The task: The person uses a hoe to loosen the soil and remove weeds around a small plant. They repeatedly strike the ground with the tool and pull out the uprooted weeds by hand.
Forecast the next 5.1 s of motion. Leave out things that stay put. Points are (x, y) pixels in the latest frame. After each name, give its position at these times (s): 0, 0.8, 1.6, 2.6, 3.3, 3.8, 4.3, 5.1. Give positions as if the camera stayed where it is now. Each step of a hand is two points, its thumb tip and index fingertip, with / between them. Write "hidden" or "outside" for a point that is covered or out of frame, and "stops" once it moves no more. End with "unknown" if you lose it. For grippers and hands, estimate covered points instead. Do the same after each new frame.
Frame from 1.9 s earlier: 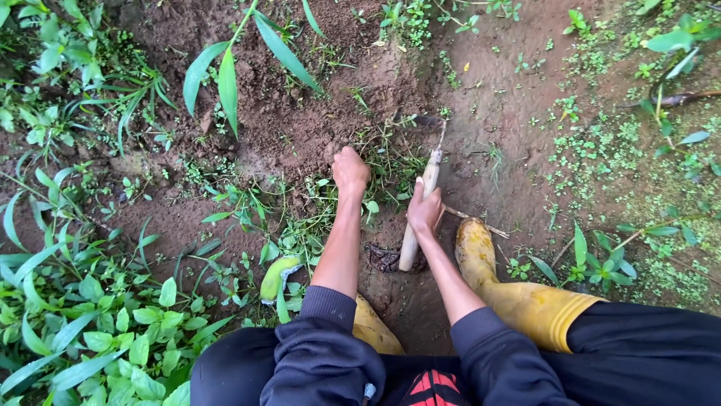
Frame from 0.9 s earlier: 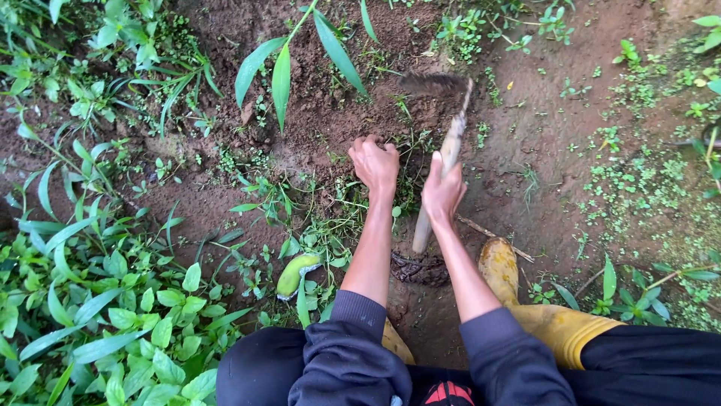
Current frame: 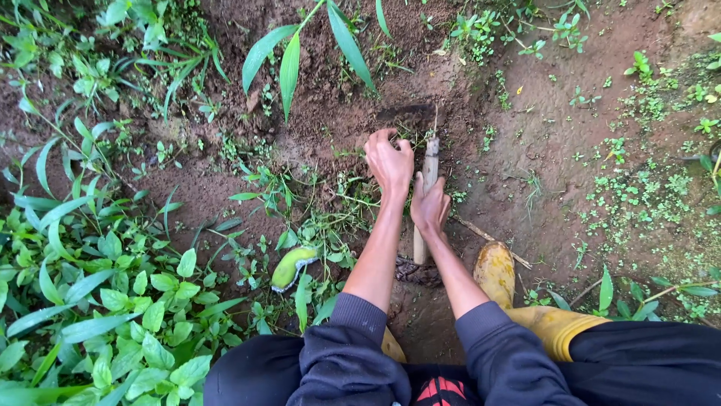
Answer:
hand hoe with wooden handle: (430, 165) (432, 202) (428, 208) (409, 124) (408, 138) (401, 137) (387, 56) (379, 88)
grass stem with three long leaves: (300, 41) (300, 41) (300, 41) (300, 41) (300, 41) outside (290, 37) (290, 37)
small soil clod: (394, 141) (372, 150) (385, 146) (346, 128) hidden hidden hidden hidden
left hand: (396, 145)/(397, 135) (381, 151)/(369, 147) (384, 150)/(384, 140) (349, 124)/(351, 121) (355, 53)/(354, 54) outside (318, 24)/(323, 19) (346, 12)/(351, 19)
right hand: (418, 176)/(425, 185) (422, 203)/(416, 219) (416, 214)/(414, 227) (394, 135)/(406, 147) (399, 145)/(404, 156) (391, 149)/(401, 152) (375, 72)/(381, 82) (361, 103)/(379, 113)

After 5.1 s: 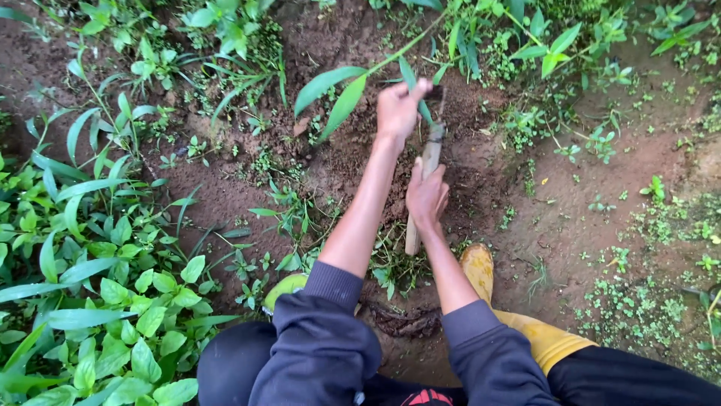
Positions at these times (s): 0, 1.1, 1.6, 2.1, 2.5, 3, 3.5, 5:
hand hoe with wooden handle: (431, 152) (451, 148) (436, 190) (431, 208) (384, 180) (315, 178) (349, 222) (325, 197)
left hand: (427, 84)/(428, 90) (380, 106)/(381, 110) (391, 115)/(386, 116) (397, 116)/(391, 115) (322, 148)/(321, 145) (317, 203)/(307, 205) (281, 243)/(286, 241) (300, 198)/(305, 200)
right hand: (412, 162)/(423, 173) (437, 162)/(443, 166) (424, 202)/(428, 209) (418, 216)/(419, 226) (374, 188)/(376, 200) (314, 195)/(330, 195) (345, 240)/(361, 236) (319, 217)/(338, 211)

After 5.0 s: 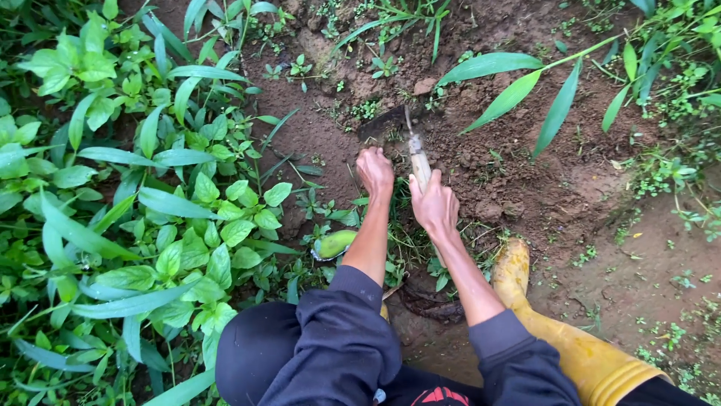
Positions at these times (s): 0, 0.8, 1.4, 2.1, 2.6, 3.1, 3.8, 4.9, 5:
hand hoe with wooden handle: (420, 164) (392, 139) (453, 134) (514, 39) (508, 37) (472, 37) (454, 68) (442, 115) (446, 114)
narrow-bladed grass tuft: (411, 18) (411, 18) (411, 18) (411, 18) (413, 37) (417, 34) (419, 56) (392, 77) (387, 78)
left hand: (380, 153)/(383, 157) (370, 174)/(360, 169) (366, 170)/(364, 164) (442, 32)/(454, 22) (411, 52)/(406, 49) (415, 40)/(420, 46) (422, 62)/(428, 63) (398, 77)/(399, 80) (393, 80)/(393, 84)
right hand: (408, 181)/(425, 182) (388, 160)/(405, 155) (433, 153)/(445, 163) (496, 62)/(503, 74) (493, 50)/(495, 62) (458, 60)/(461, 71) (431, 85)/(455, 90) (423, 121)/(435, 131) (432, 120)/(436, 134)

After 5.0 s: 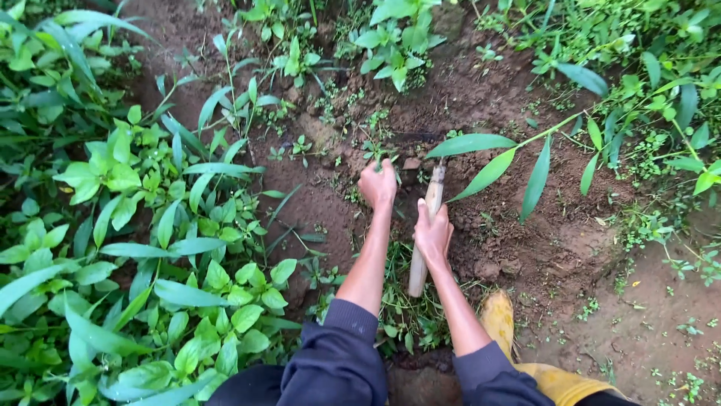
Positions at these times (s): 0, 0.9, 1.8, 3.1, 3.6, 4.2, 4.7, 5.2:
hand hoe with wooden handle: (434, 194) (473, 204) (491, 197) (477, 200) (562, 259) (597, 174) (585, 178) (554, 220)
grass stem with three long leaves: (517, 150) (517, 150) (517, 150) (517, 150) (517, 150) (524, 160) (518, 172) (432, 227)
left hand: (384, 163)/(384, 165) (422, 111)/(432, 105) (434, 163)/(435, 157) (418, 152)/(419, 151) (499, 112)/(496, 105) (542, 152)/(530, 154) (531, 158)/(534, 163) (449, 224)/(449, 230)
right hand: (422, 201)/(427, 211) (460, 215)/(471, 219) (476, 204)/(484, 209) (460, 210)/(472, 216) (548, 252)/(535, 256) (577, 178)/(572, 188) (565, 188)/(570, 194) (537, 220)/(531, 231)

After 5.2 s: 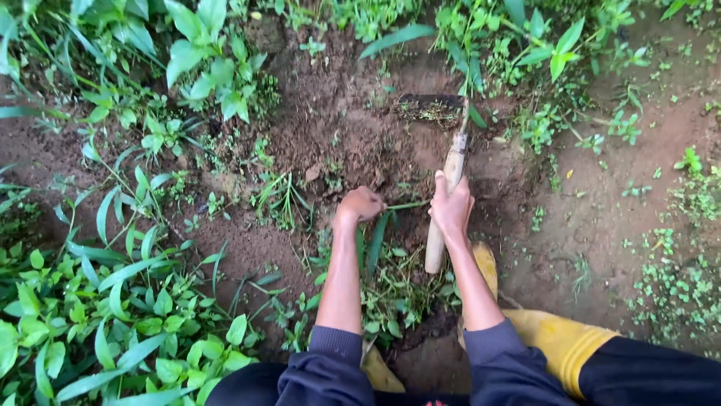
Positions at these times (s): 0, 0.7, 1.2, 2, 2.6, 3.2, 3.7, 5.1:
hand hoe with wooden handle: (454, 165) (454, 192) (413, 142) (430, 173) (489, 177) (655, 51) (589, 72) (558, 178)
grass stem with three long leaves: (372, 217) (352, 239) stops
left hand: (381, 208)/(385, 212) (405, 161)/(405, 157) (369, 162)/(368, 162) (378, 164)/(377, 165) (407, 137)/(407, 134) (543, 64)/(516, 35) (512, 76)/(507, 62) (491, 151)/(484, 137)
right hand: (438, 173)/(442, 184) (439, 198)/(442, 205) (401, 153)/(420, 155) (415, 185)/(420, 195) (473, 186)/(471, 193) (639, 59)/(619, 80) (584, 75)/(566, 96) (548, 179)/(536, 192)

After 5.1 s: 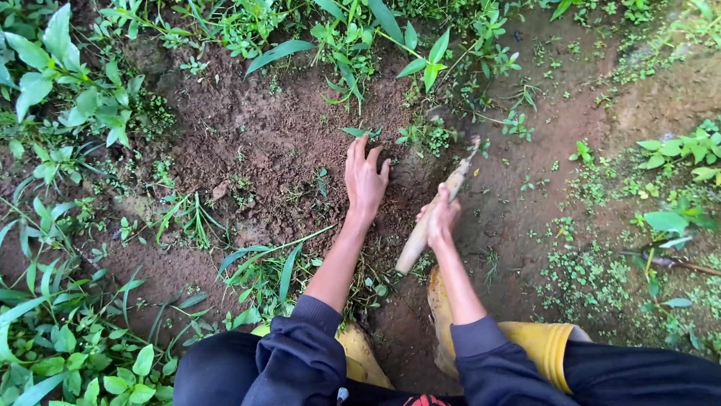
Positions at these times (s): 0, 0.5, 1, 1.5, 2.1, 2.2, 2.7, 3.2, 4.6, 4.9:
hand hoe with wooden handle: (453, 184) (443, 207) (422, 198) (422, 166) (395, 116) (394, 125) (403, 110) (398, 175) (409, 148) (388, 118)
small leafy weed clump: (347, 83) (347, 83) (347, 83) (347, 83) (351, 81) (359, 92) (362, 103) (363, 112) (363, 188) (344, 198)
left hand: (388, 162)/(379, 150) (412, 152)/(396, 132) (404, 151)/(400, 147) (386, 148)/(380, 149) (343, 117)/(341, 113) (338, 118)/(335, 116) (349, 126)/(345, 123) (326, 132)/(323, 131) (343, 158)/(337, 158) (378, 186)/(369, 185)
right hand: (444, 186)/(437, 198) (432, 210)/(424, 220) (416, 204)/(415, 210) (412, 174)/(409, 186) (383, 128)/(390, 137) (384, 136)/(389, 144) (395, 123)/(401, 131) (388, 187)/(394, 194) (399, 159)/(399, 169) (369, 135)/(384, 140)

